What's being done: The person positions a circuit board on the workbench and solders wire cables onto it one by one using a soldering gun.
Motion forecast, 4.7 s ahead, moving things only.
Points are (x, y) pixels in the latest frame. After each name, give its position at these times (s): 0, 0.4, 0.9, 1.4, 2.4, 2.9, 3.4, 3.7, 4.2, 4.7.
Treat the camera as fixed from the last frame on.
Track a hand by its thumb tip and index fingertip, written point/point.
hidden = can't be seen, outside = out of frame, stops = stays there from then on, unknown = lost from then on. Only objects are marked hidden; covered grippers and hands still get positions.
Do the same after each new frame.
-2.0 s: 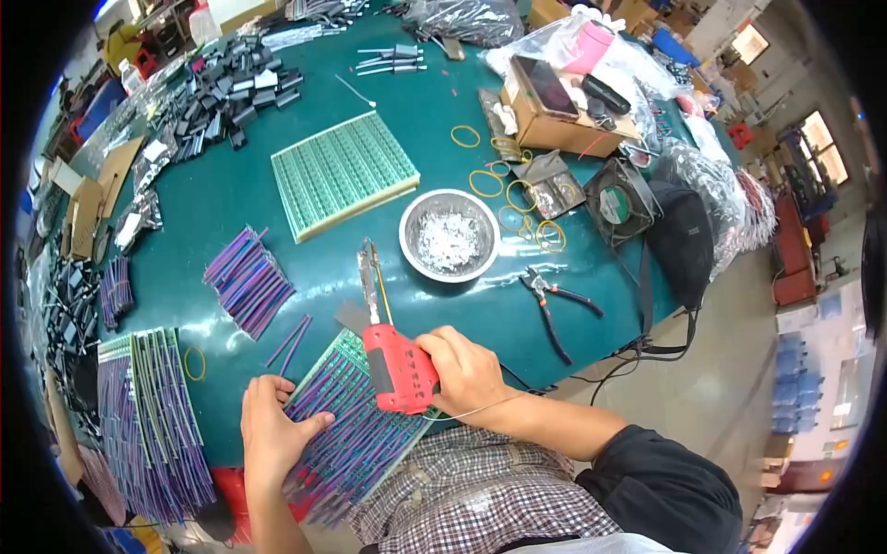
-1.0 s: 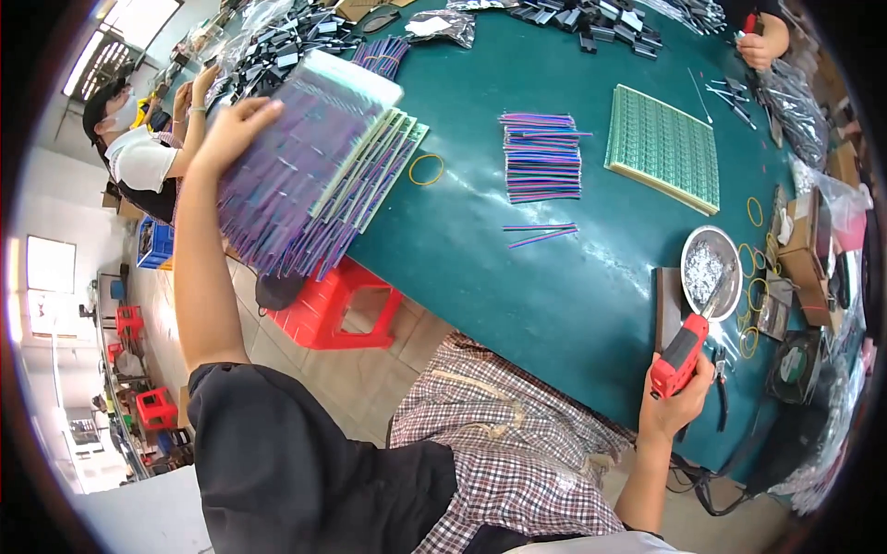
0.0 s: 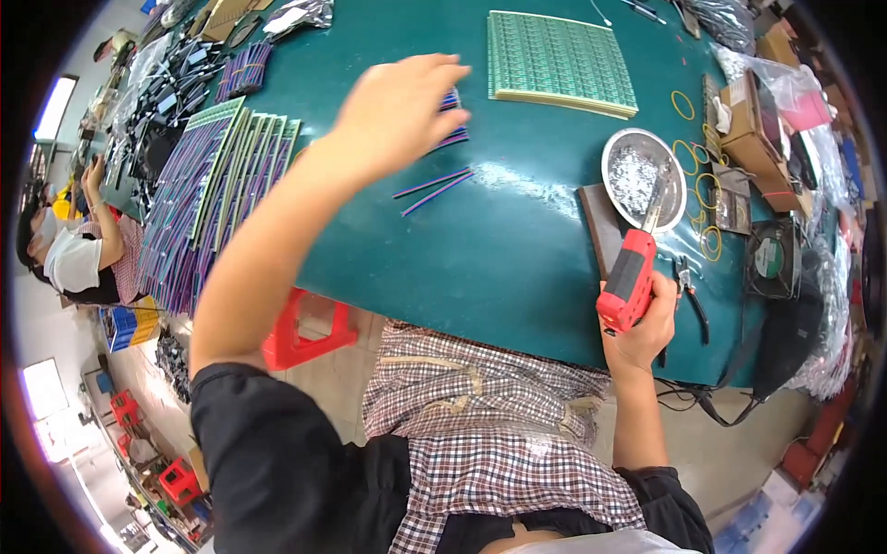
red soldering gun: (629, 274) (624, 280) (626, 267) (677, 292) (663, 342) (641, 349) (624, 345) (631, 346) (623, 340) (623, 339)
green circuit board panel: (559, 60) (561, 59) (485, 286) (537, 270) (550, 271) stops
dark metal weight bar: (600, 230) (600, 230) (600, 230) (600, 261) (570, 251) (575, 240) stops
multicolored ribbon wire: (438, 193) (438, 193) (438, 193) (438, 193) (461, 180) (431, 217) (427, 238) (435, 241) stops
left hand: (453, 112)/(455, 69) (495, 83)/(510, 64) (381, 360)/(393, 339) (496, 358)/(516, 343) (450, 187)/(434, 181) (447, 214)/(435, 209) (453, 232)/(441, 231) stops
right hand: (604, 285)/(646, 270) (598, 285)/(639, 276) (596, 281)/(644, 261) (616, 296)/(669, 274) (588, 350)/(636, 320) (578, 392)/(600, 340) (556, 393)/(573, 343) (561, 386)/(577, 352) (563, 376)/(572, 359) (564, 373)/(578, 367)

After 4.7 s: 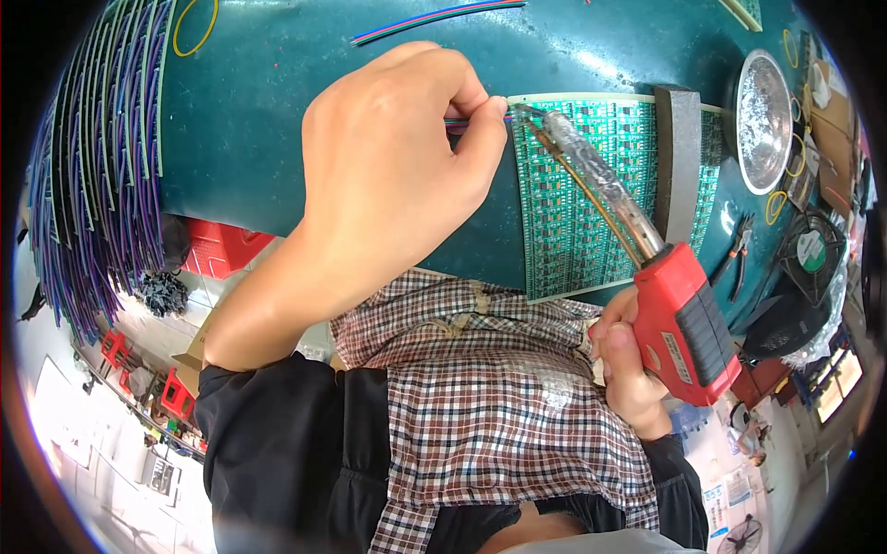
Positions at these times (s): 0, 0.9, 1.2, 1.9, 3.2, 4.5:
red soldering gun: (681, 309) (680, 314) (688, 324) (689, 322) (691, 328) (682, 330)
multicolored ribbon wire: (456, 126) (457, 125) (462, 126) (462, 128) (458, 125) (500, 109)
multicolored ribbon wire: (437, 17) (437, 17) (437, 17) (437, 17) (437, 17) (462, 135)
left hand: (489, 103)/(458, 114) (489, 103)/(458, 114) (491, 103)/(461, 114) (490, 102)/(457, 115) (490, 105)/(457, 111) (490, 122)/(457, 121)
right hand: (604, 328)/(620, 321) (601, 336)/(619, 319) (606, 339)/(621, 324) (606, 337)/(620, 327) (610, 343)/(625, 309) (600, 347)/(618, 316)

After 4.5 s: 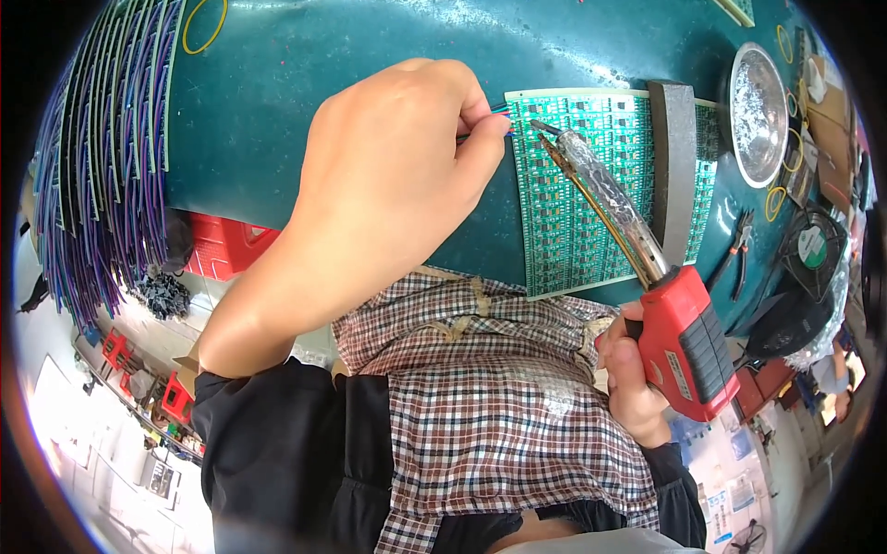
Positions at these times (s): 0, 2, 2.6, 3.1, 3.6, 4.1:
red soldering gun: (685, 328) (682, 325) (685, 326) (683, 318) (789, 334) (698, 339)
multicolored ribbon wire: (464, 136) (469, 135) (469, 135) (465, 134) (441, 137) (457, 127)
right hand: (603, 347)/(621, 316) (603, 340)/(617, 340) (606, 338)/(616, 334) (609, 334)/(623, 329) (753, 316)/(762, 294) (619, 349)/(642, 308)

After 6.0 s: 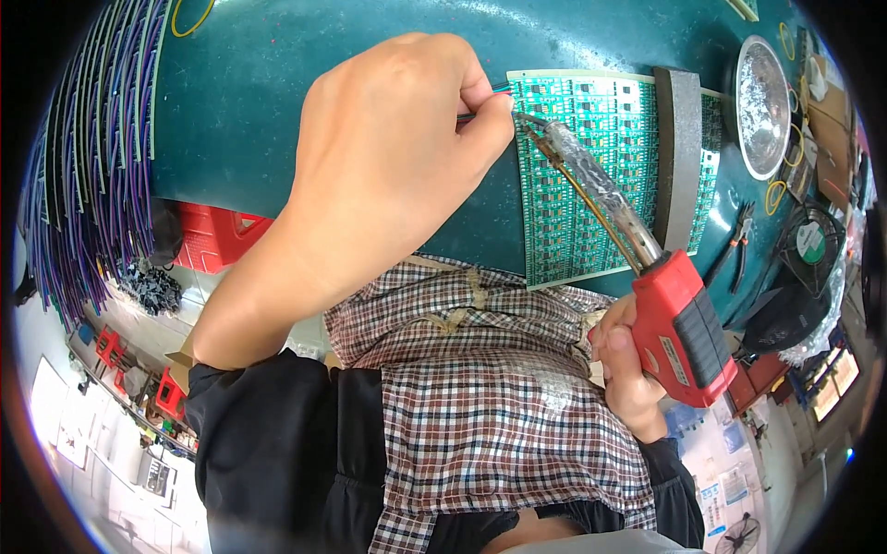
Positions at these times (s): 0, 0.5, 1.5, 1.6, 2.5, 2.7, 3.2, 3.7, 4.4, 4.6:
red soldering gun: (679, 313) (694, 318) (700, 322) (700, 322) (677, 316) (676, 314) (679, 316) (675, 311) (682, 316) (679, 319)
multicolored ribbon wire: (464, 119) (462, 118) (499, 98) stops
multicolored ribbon wire: hidden hidden (411, 16) (421, 28) (457, 143) (456, 141) (460, 140) stops
left hand: (488, 99)/(458, 101) (491, 100)/(456, 103) (444, 14)/outside (449, 40)/(434, 33) (495, 115)/(459, 127) (494, 114)/(458, 126) stops
right hand: (603, 330)/(619, 326) (614, 331)/(625, 323) (623, 331)/(635, 319) (624, 332)/(635, 319) (599, 332)/(611, 315) (600, 330)/(613, 321) (599, 333)/(611, 336) (600, 328)/(615, 328) (599, 331)/(613, 331) (600, 336)/(611, 327)

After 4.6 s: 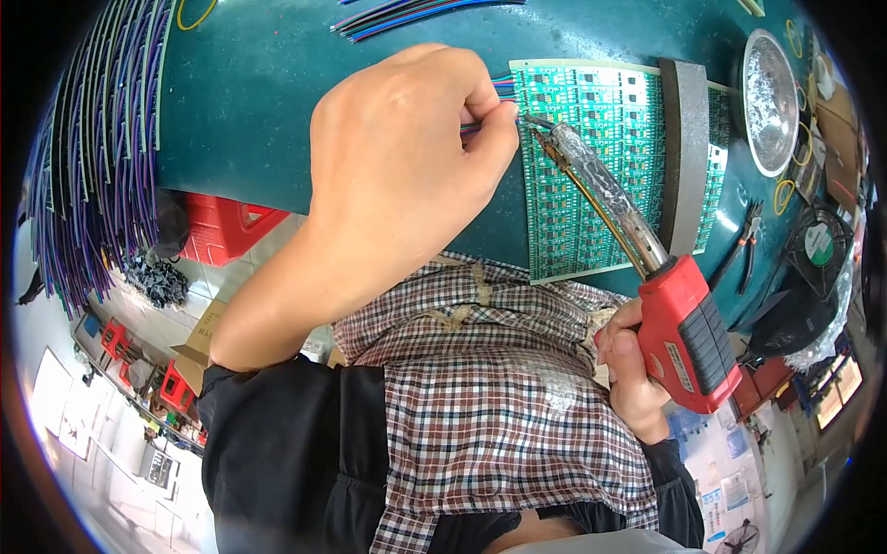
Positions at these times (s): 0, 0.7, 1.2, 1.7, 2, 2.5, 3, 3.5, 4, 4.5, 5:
red soldering gun: (686, 319) (686, 324) (684, 319) (695, 325) (696, 325) (697, 326) (699, 332) (686, 328) (676, 319) stops
multicolored ribbon wire: (468, 129) (468, 127) (468, 128) (469, 129) (508, 113) stops
multicolored ribbon wire: hidden hidden hidden hidden hidden (482, 22) (456, 140) (462, 146) (464, 144) (470, 140) (466, 137)
left hand: (492, 107)/(466, 113) (495, 109)/(467, 112) (498, 111)/(468, 115) (497, 109)/(466, 115) (469, 30)/(460, 16) (457, 47)/(443, 29) (477, 133)/(472, 120) (492, 132)/(465, 130) (488, 124)/(462, 129) (487, 120)/(465, 123) (497, 121)/(467, 123)
right hand: (606, 335)/(618, 326) (610, 337)/(620, 327) (610, 336)/(625, 322) (618, 336)/(634, 333) (615, 334)/(633, 331) (616, 336)/(633, 333) (621, 339)/(635, 330) (605, 345)/(621, 324) stops

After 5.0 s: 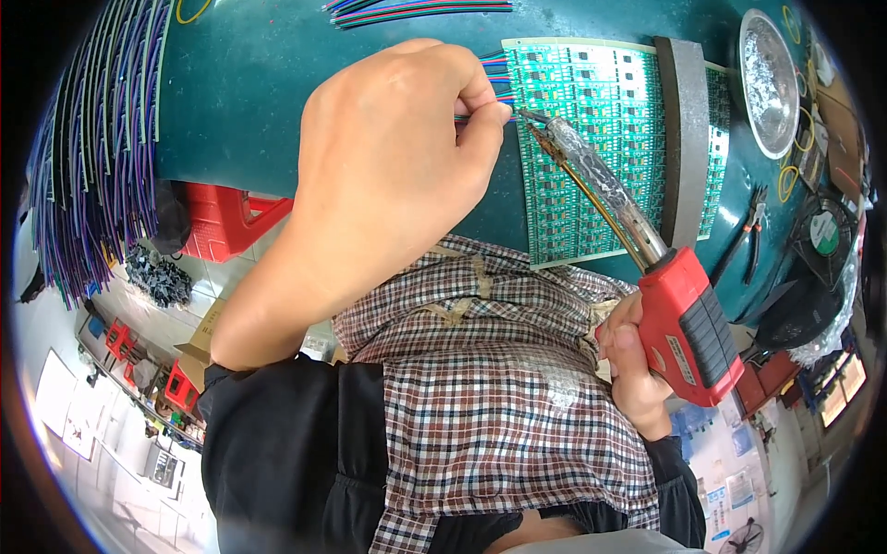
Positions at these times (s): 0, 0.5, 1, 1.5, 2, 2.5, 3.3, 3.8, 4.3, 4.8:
multicolored ribbon wire: (462, 120) (465, 122) (468, 123) (465, 123) (464, 123) (465, 123) (503, 112) stops
multicolored ribbon wire: (423, 10) (423, 10) (423, 10) (423, 10) (423, 10) (423, 10) (455, 9) (471, 21) (462, 140) (462, 136)
left hand: (494, 106)/(464, 109) (490, 105)/(463, 109) (489, 107)/(464, 108) (490, 110)/(464, 108) (492, 110)/(465, 110) (493, 109)/(465, 109) (470, 30)/(449, 17) (473, 20)/(443, 8) (486, 128)/(461, 129) (486, 119)/(461, 128)
right hand: (607, 327)/(624, 316) (608, 326)/(624, 323) (614, 327)/(623, 324) (613, 328)/(628, 317) (612, 332)/(623, 327) (618, 332)/(634, 325) (623, 333)/(636, 302) (623, 333)/(637, 302) (616, 343)/(632, 305) (609, 330)/(618, 323)

